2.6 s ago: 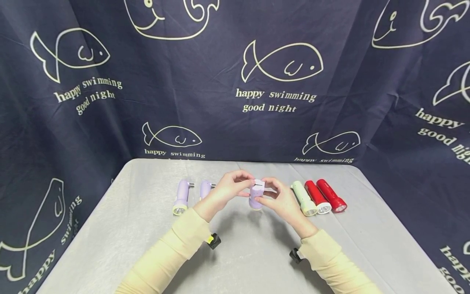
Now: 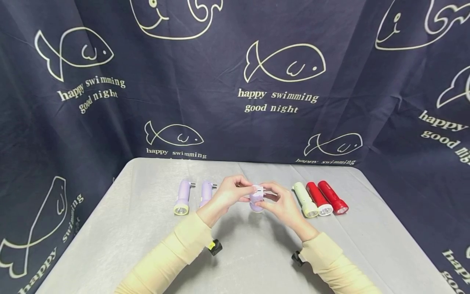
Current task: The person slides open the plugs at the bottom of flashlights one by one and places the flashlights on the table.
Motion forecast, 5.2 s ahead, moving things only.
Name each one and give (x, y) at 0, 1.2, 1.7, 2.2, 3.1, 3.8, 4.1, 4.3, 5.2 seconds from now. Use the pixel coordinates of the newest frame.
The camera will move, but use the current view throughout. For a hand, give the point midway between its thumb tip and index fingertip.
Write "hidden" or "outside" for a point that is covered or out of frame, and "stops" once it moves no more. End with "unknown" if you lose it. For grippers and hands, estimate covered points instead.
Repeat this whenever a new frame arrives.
lavender flashlight: (257, 198) (256, 199) (258, 197) (258, 197) (256, 198) (252, 188) (250, 186) (250, 186) (246, 180)
left hand: (259, 190) (258, 189) (260, 183) (261, 184) (260, 183) (253, 172) (252, 170) (252, 170) (247, 180)
right hand: (262, 196) (260, 197) (264, 192) (265, 189) (263, 189) (261, 191) (260, 193) (260, 193) (255, 187)

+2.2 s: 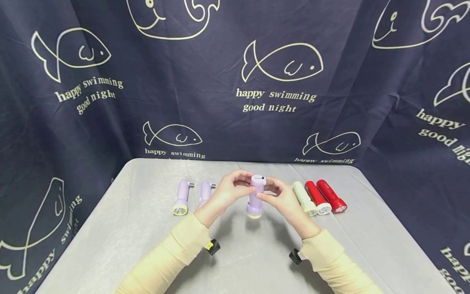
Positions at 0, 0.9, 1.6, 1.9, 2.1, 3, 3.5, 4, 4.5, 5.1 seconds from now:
lavender flashlight: (256, 197) (254, 198) (250, 188) (248, 186) (248, 186) (244, 180) (241, 179) (235, 182) (232, 185) (229, 191)
left hand: (260, 183) (258, 182) (252, 172) (250, 170) (250, 170) (245, 179) (241, 186) (236, 188) (232, 189) (230, 195)
right hand: (263, 188) (261, 189) (260, 191) (258, 193) (258, 193) (253, 187) (249, 187) (243, 188) (240, 189) (237, 194)

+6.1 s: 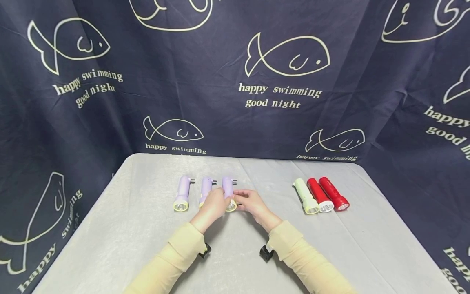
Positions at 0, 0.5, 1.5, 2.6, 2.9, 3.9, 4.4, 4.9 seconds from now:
left hand: (232, 196) (233, 200) (232, 197) (254, 182) (261, 180) (281, 188) (289, 193) (293, 196)
right hand: (236, 196) (237, 198) (239, 199) (264, 186) (273, 184) (301, 181) (307, 184) (309, 190)

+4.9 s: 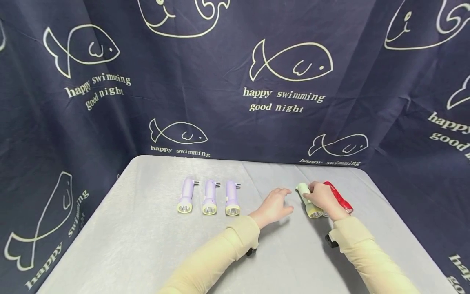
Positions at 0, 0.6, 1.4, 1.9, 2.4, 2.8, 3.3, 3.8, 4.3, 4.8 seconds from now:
pale green flashlight: (308, 199) (307, 199) (304, 196) (300, 191) (297, 187) (295, 186) (291, 182) (286, 180) stops
left hand: (296, 199) (298, 199) (299, 198) (303, 196) (303, 193) (301, 192) (295, 188) (289, 186) (287, 190) (287, 191)
right hand: (312, 194) (313, 194) (308, 189) (305, 183) (302, 180) (299, 179) (298, 175) (297, 173) (294, 174) (294, 175)

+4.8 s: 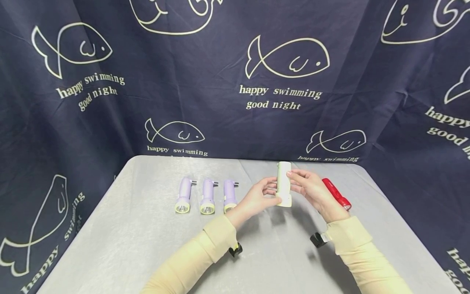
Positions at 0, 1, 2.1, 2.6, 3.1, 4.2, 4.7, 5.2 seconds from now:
pale green flashlight: (283, 184) (276, 183) (273, 183) (270, 184) stops
left hand: (285, 189) (282, 178) (278, 177) stops
right hand: (291, 173) (284, 173) (282, 174) (282, 175) (279, 178) stops

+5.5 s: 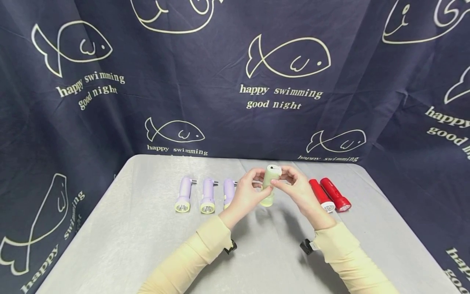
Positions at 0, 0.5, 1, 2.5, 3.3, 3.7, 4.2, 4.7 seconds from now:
right hand: (278, 176) (277, 178) (277, 179) (275, 182) stops

